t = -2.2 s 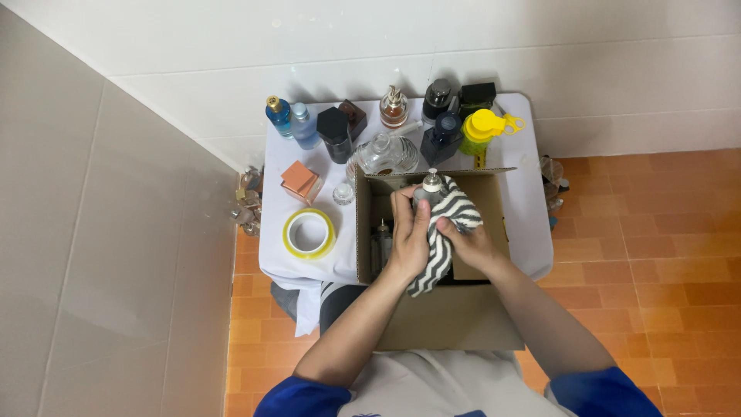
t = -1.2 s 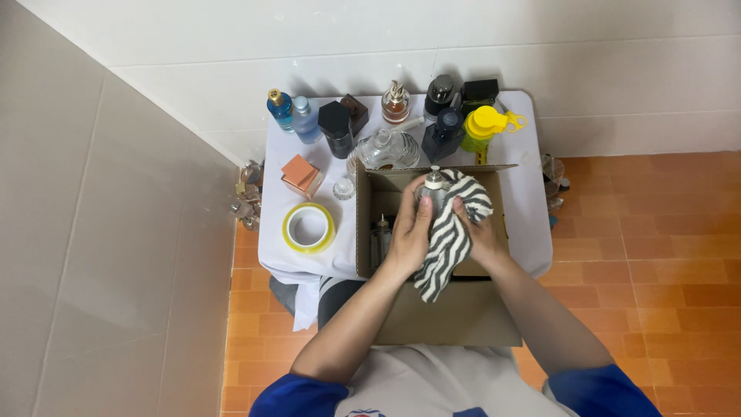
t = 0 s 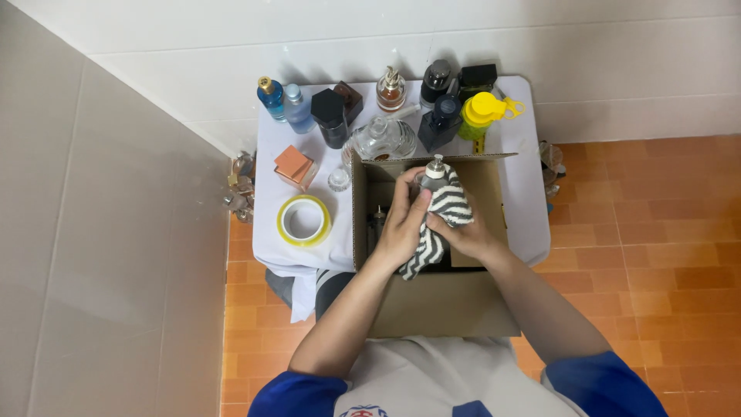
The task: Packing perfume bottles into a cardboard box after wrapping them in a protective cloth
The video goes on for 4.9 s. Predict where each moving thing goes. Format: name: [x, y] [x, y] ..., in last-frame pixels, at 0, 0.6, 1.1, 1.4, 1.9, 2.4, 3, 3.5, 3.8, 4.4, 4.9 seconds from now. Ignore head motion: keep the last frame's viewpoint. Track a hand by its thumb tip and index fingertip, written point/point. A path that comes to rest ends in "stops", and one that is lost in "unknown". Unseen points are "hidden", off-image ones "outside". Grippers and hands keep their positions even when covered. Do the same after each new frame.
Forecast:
left hand: [426, 189]/[427, 166] [410, 184]/[420, 157] [419, 191]/[415, 165] [416, 190]/[414, 178] [401, 185]/[419, 169] [418, 189]/[416, 179] [417, 191]/[412, 175] [410, 185]/[415, 191] [400, 181]/[416, 186] [407, 186]/[408, 189] [408, 186]/[412, 187]
right hand: [422, 212]/[429, 204] [428, 195]/[434, 206] [433, 191]/[434, 203] [416, 206]/[420, 209] [436, 198]/[437, 206] [421, 216]/[430, 195] [419, 222]/[428, 191] [416, 219]/[426, 208] [430, 207]/[438, 207] [430, 214]/[436, 186] [431, 213]/[434, 190]

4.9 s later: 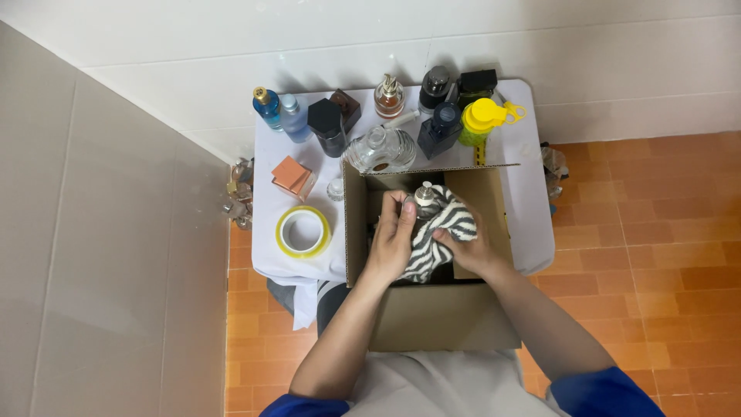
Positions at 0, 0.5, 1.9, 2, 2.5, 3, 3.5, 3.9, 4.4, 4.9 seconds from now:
left hand: [407, 202]/[412, 202] [406, 203]/[419, 195] [395, 201]/[408, 192] [395, 201]/[410, 192] [395, 204]/[410, 195] [386, 206]/[405, 196] [386, 203]/[406, 193] [392, 204]/[409, 194] [388, 200]/[407, 190] [384, 201]/[405, 191]
right hand: [431, 228]/[434, 203] [421, 239]/[427, 207] [415, 240]/[423, 208] [419, 239]/[428, 198] [413, 244]/[419, 210] [426, 230]/[430, 206] [424, 230]/[430, 210] [412, 242]/[416, 209] [413, 239]/[419, 209] [430, 221]/[437, 207]

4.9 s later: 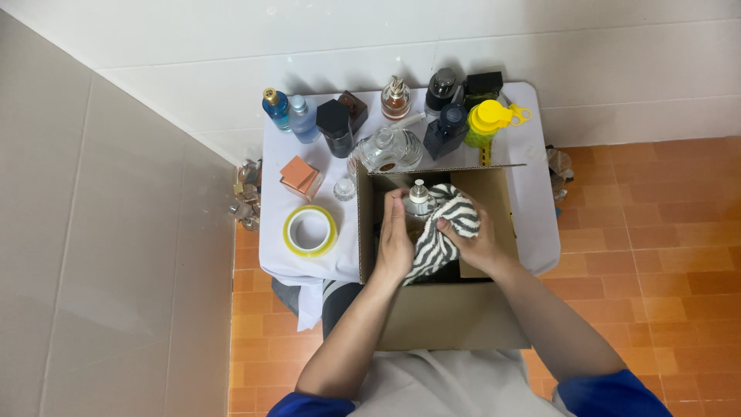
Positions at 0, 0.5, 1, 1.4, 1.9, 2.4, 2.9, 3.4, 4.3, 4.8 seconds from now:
left hand: [392, 199]/[414, 190] [397, 197]/[418, 192] [401, 200]/[422, 195] [401, 199]/[423, 196] [398, 200]/[422, 194] [400, 198]/[422, 193] [405, 200]/[426, 196] [402, 200]/[424, 194] [398, 200]/[416, 196] [434, 211]/[420, 204]
right hand: [438, 219]/[444, 206] [435, 221]/[438, 206] [423, 242]/[430, 204] [418, 247]/[424, 209] [438, 223]/[448, 208] [425, 240]/[433, 201] [419, 253]/[425, 206] [419, 251]/[424, 223] [424, 233]/[435, 200] [438, 216]/[443, 208]

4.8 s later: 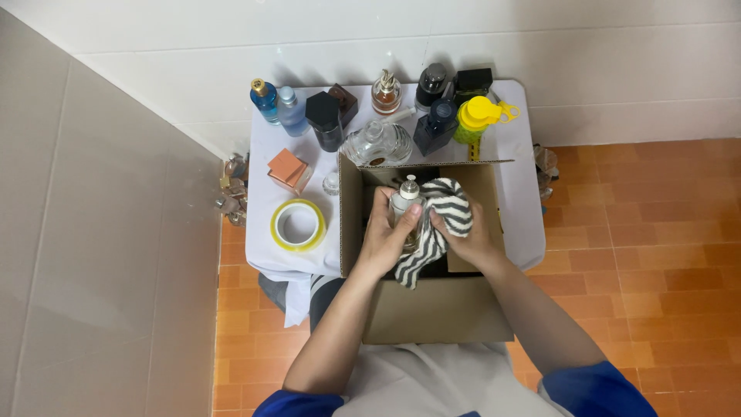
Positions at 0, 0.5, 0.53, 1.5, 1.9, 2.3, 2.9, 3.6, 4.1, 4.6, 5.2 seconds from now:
black and white striped cloth: [439, 220] [439, 223] [439, 223] [441, 216] [447, 214] [467, 211] [473, 202] [478, 188] [483, 191] [477, 196] [481, 197]
round clear perfume bottle with amber liquid: [406, 205] [417, 204] [416, 203] [388, 195] [245, 139] [254, 122] [270, 128] [270, 134] stops
rectangular clear glass perfume bottle: hidden hidden hidden hidden [378, 245] [378, 245] [378, 245] [378, 245] [384, 245] [383, 243] [418, 222]
left hand: [424, 207]/[409, 200] [414, 198]/[421, 211] [411, 199]/[420, 211] [409, 204]/[382, 171] [273, 144]/[236, 123] [270, 122]/[244, 110] [277, 132]/[258, 123] [380, 190]/[397, 182] [385, 262]/[397, 212] [386, 273]/[395, 225] [415, 263]/[436, 198]
right hand: [428, 212]/[432, 205] [429, 212]/[434, 202] [430, 211]/[436, 206] [430, 212]/[436, 213] [457, 208]/[460, 204] [509, 204]/[494, 189] [532, 195]/[508, 175] [540, 192]/[511, 164] [539, 192]/[525, 166] [531, 198]/[518, 169] [526, 193]/[508, 170]

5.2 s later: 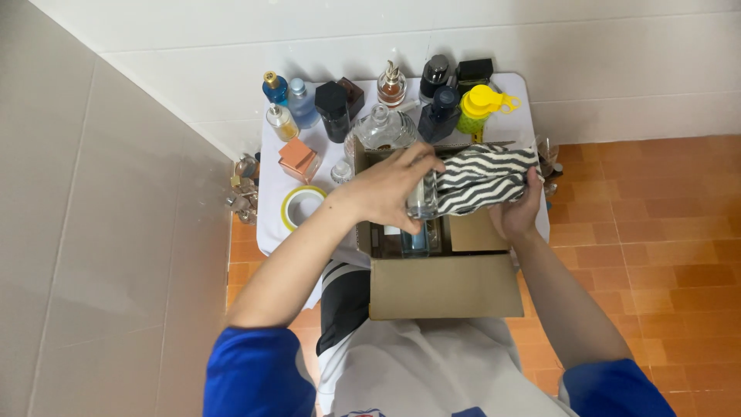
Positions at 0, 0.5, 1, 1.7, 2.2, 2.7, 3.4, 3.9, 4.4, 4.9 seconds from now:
black and white striped cloth: [484, 177] [464, 192] [459, 185] [458, 188] [451, 186] [451, 191] [456, 184] [445, 195] stops
rectangular clear glass perfume bottle: [423, 191] [432, 191] [427, 169] [429, 173] [426, 171] [427, 178] [419, 179] [419, 176] [422, 179] [425, 183]
left hand: [421, 229]/[440, 168] [429, 228]/[454, 155] [436, 202]/[414, 137] [429, 203]/[411, 145] [429, 178]/[402, 144] [424, 177]/[411, 149] [415, 176]/[414, 151] [412, 174]/[407, 150] [408, 177]/[410, 154] [406, 181]/[421, 158]
right hand: [528, 171]/[510, 150] [464, 186]/[446, 171] [448, 188]/[438, 189] [445, 200]/[440, 194] [433, 201]/[430, 193] [431, 200]/[429, 191] [418, 166]/[435, 179] [427, 209]/[420, 202] [419, 197]/[424, 191] [431, 207]/[431, 177]

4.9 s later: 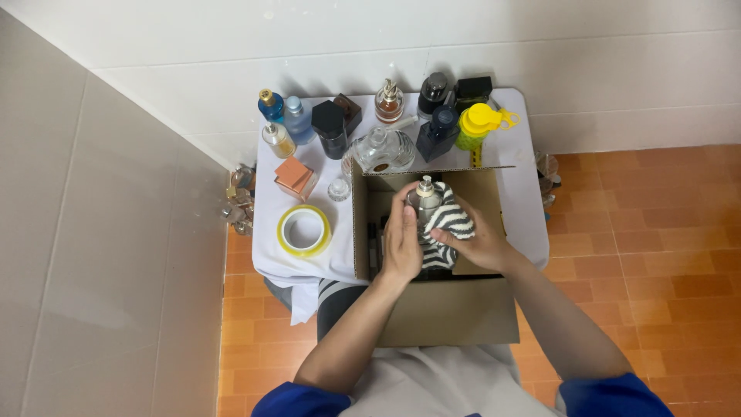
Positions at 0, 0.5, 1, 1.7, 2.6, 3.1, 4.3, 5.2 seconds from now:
left hand: [406, 208]/[421, 183] [411, 205]/[424, 181] [413, 204]/[426, 183] [417, 202]/[424, 183] [410, 201]/[422, 183] [432, 208]/[419, 195] [423, 203]/[424, 186] [409, 199]/[421, 194]
right hand: [431, 232]/[431, 199] [437, 232]/[433, 201] [441, 220]/[441, 209] [436, 217]/[438, 214] [432, 217]/[435, 226] [433, 215]/[434, 225] [436, 209]/[439, 221] [415, 235]/[423, 222]

